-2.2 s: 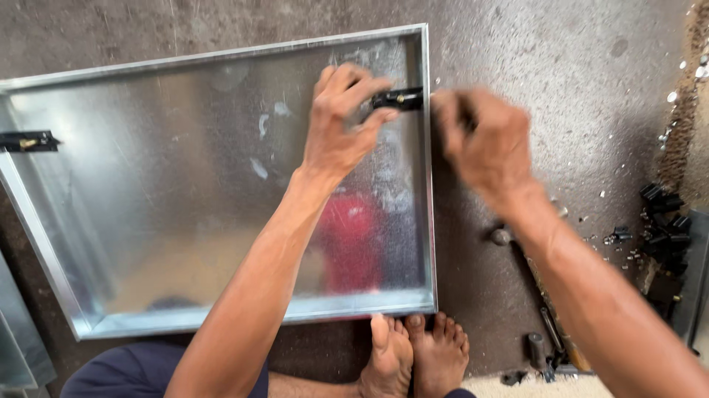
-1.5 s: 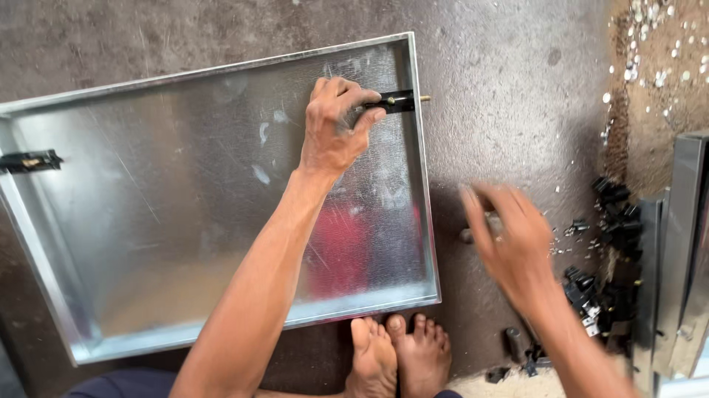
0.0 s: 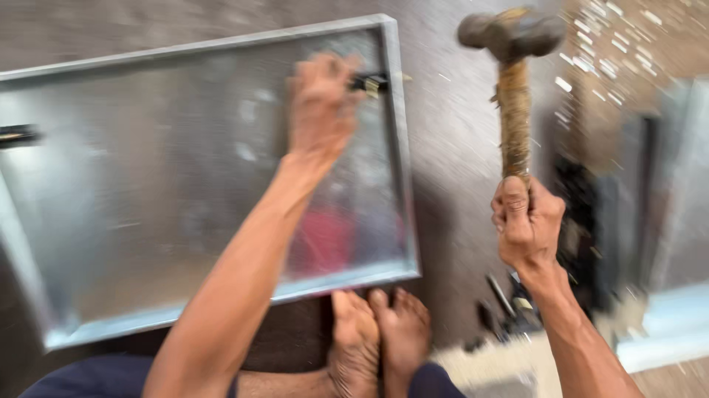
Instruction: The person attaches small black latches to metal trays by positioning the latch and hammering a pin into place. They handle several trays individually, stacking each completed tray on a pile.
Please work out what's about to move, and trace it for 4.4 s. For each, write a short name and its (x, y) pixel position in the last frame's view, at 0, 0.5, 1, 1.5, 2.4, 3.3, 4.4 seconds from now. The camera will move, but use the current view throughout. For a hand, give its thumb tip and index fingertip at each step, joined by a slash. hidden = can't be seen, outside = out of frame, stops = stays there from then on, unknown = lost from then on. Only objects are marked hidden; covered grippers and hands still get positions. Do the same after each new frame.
wooden-handled ball-peen hammer: (514, 116) (655, 234) (514, 188) (485, 96) (548, 232) outside (497, 286)
black latch with brass bolt: (368, 83) (408, 83) (408, 83) (408, 83) (408, 83) (408, 83) (405, 75)
short thick steel cylinder: (485, 317) (485, 317) (485, 317) (485, 317) hidden (416, 47) (523, 245)
slim steel rod punch: (500, 296) (454, 186) (399, 52) (415, 40) (515, 297) stops
left hand: (354, 87)/(351, 59) (504, 264)/(528, 263) (400, 58)/(406, 47) (404, 55)/(415, 36) (491, 327)/(501, 324) (404, 58)/(416, 34) (412, 83)/(404, 69)
right hand: (511, 181)/(498, 204) (633, 286)/(605, 306) (520, 238)/(506, 264) (506, 167)/(512, 199) (552, 277)/(550, 297) outside/(640, 196) (537, 306)/(545, 300)

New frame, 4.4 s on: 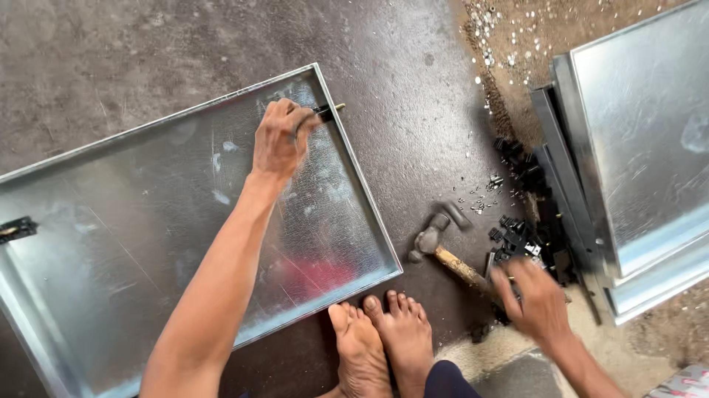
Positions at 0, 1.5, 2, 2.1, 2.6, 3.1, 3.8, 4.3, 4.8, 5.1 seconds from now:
shallow galvanized metal tray: (188, 243) (206, 264) (193, 257) (193, 257) (208, 266) (206, 282) (200, 244) stops
wooden-handled ball-peen hammer: (460, 268) (452, 255) (464, 279) (474, 287) (481, 285) (472, 270) (417, 192) (367, 176) (376, 170) (375, 175)
black latch with brass bolt: (317, 116) (312, 117) (312, 117) (312, 117) (312, 117) (312, 117) (312, 117) (328, 126) stops
left hand: (323, 120)/(314, 111) (315, 327)/(301, 336) (293, 274)/(280, 287) (277, 233)/(269, 245) (348, 312)/(337, 306) (346, 341)/(330, 347) (291, 149)/(265, 131) (315, 132)/(278, 69) (307, 129)/(276, 86) (307, 131)/(269, 88)
right hand: (496, 273)/(503, 266) (441, 258)/(450, 239) (485, 309)/(500, 304) (490, 318)/(501, 311) (484, 329)/(497, 302) (483, 309)/(495, 286) (443, 257)/(439, 248) (394, 221)/(403, 241) stops

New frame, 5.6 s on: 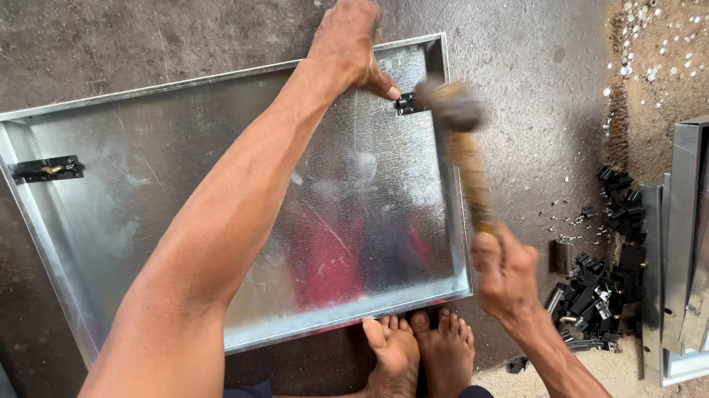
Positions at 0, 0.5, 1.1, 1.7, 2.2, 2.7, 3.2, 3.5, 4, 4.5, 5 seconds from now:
shallow galvanized metal tray: (244, 199) (244, 199) (244, 199) (244, 199) (265, 224) outside hidden hidden hidden hidden hidden
shallow galvanized metal tray: (698, 254) (698, 254) (698, 254) (698, 254) hidden hidden hidden hidden hidden outside (595, 235)
wooden-handled ball-peen hammer: (471, 177) (448, 170) (594, 137) (515, 205) (469, 243) stops
black latch with brass bolt: (414, 103) (412, 99) (417, 91) (409, 97) (396, 103) hidden hidden hidden hidden hidden hidden
left hand: (400, 96)/(368, 33) (396, 94)/outside (399, 91)/outside (397, 84)/(374, 54) (303, 353)/(322, 342) outside unknown
right hand: (486, 238)/(478, 255) (482, 225)/(477, 253) (540, 224)/(514, 229) (524, 254)/(535, 264) (402, 330)/(405, 305) (327, 336)/(318, 325) unknown

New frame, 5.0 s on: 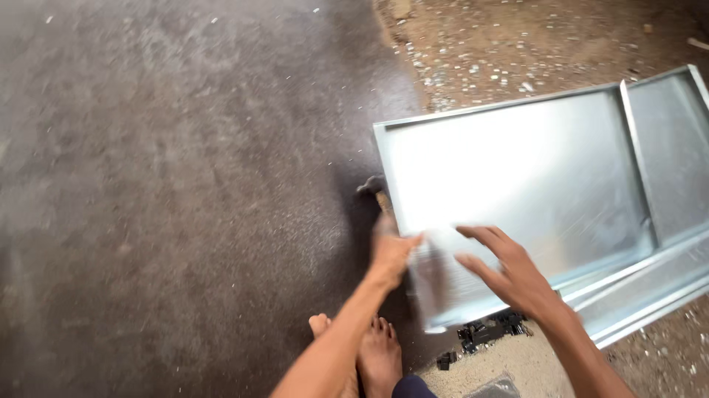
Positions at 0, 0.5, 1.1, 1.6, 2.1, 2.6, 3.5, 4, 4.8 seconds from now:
shallow galvanized metal tray: (515, 205) (283, 232) (235, 227) stops
wooden-handled ball-peen hammer: (383, 205) (383, 205) (383, 205) (383, 205) (383, 205) (383, 205) (383, 205) (383, 205) (443, 248)
black latch with brass bolt: hidden hidden hidden (458, 279) (344, 238) (344, 249) (349, 244) (346, 242) (354, 244)
left hand: (425, 231)/(409, 207) (152, 259)/(130, 226) (345, 284)/(334, 277) (433, 284)/(430, 269) (334, 253)/(331, 231) (341, 252)/(343, 241) (352, 255)/(354, 246) (351, 252)/(348, 242) (365, 252)/(356, 243)
right hand: (462, 262)/(463, 235) (397, 314)/(384, 301) (538, 295)/(554, 281) (475, 304)/(476, 293) (458, 243)/(460, 239) (377, 272)/(377, 264) (380, 239)/(378, 214) (370, 254)/(380, 254) (454, 289)/(453, 298)

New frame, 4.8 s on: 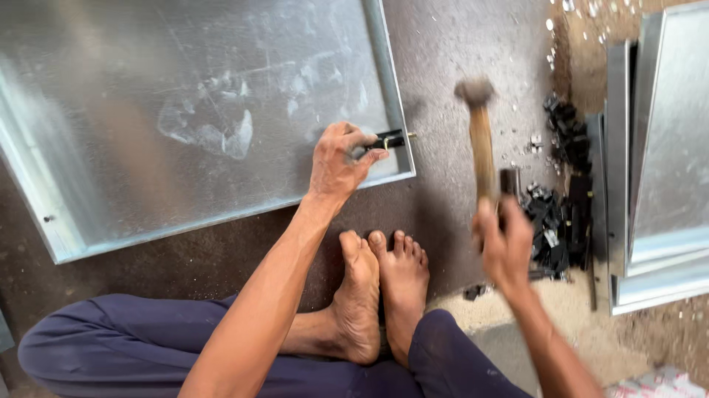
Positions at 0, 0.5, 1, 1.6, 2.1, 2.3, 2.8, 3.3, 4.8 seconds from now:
wooden-handled ball-peen hammer: (482, 155) (431, 162) (523, 183) (584, 216) (690, 180) (469, 183) (532, 246) (543, 285) (468, 182)
black latch with brass bolt: (384, 140) (385, 143) (392, 131) (412, 153) stops
short thick steel cylinder: (510, 182) (510, 182) (510, 182) (510, 182) (510, 182) (510, 182) (510, 182) (525, 205) (402, 131)
slim steel rod punch: (510, 235) (510, 235) (510, 235) (428, 118) (412, 130) (407, 134) (428, 138) (515, 210) (511, 213)
left hand: (385, 151)/(375, 140) (384, 143)/(377, 140) (388, 160)/(400, 148) (434, 146)/(445, 136) (411, 134)/(415, 116) (398, 132)/(410, 120) (429, 154)/(433, 143) (494, 187)/(522, 181) (403, 134)/(412, 118)
right hand: (484, 204)/(478, 212) (445, 208)/(449, 225) (516, 222)/(501, 239) (564, 261)/(543, 280) (595, 236)/(557, 252) (497, 228)/(495, 246) (530, 286)/(522, 308) (533, 321)/(518, 338) (483, 229)/(482, 243)

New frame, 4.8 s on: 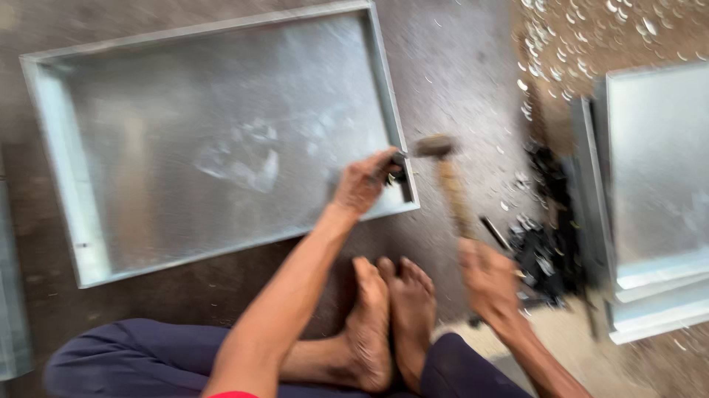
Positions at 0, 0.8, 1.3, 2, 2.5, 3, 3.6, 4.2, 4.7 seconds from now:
shallow galvanized metal tray: (222, 146) (222, 146) (222, 146) (222, 146) (222, 146) (244, 136) (236, 144) (226, 144) (225, 145)
wooden-handled ball-peen hammer: (454, 199) (498, 243) (501, 240) (501, 240) (501, 240) (501, 240) (491, 258) (416, 226) (423, 216)
black latch with brass bolt: (393, 177) (395, 166) (389, 167) (395, 170) (392, 160) stops
short thick steel cylinder: (395, 161) (466, 311) (466, 311) (466, 311) (466, 311) (466, 311) (466, 311) hidden hidden
left hand: (395, 162)/(402, 148) (395, 172)/(390, 163) (405, 212)/(383, 163) (392, 184)/(382, 167) (380, 205)/(360, 194) (379, 195)/(357, 185) (360, 216)/(349, 209) stops
right hand: (473, 244)/(474, 259) (498, 227)/(503, 221) (441, 114)/(447, 112) (450, 124)/(456, 123) (434, 244)/(434, 237) (394, 199)/(407, 178) (503, 296)/(514, 288) (438, 267)/(440, 285) (443, 265)/(442, 284)

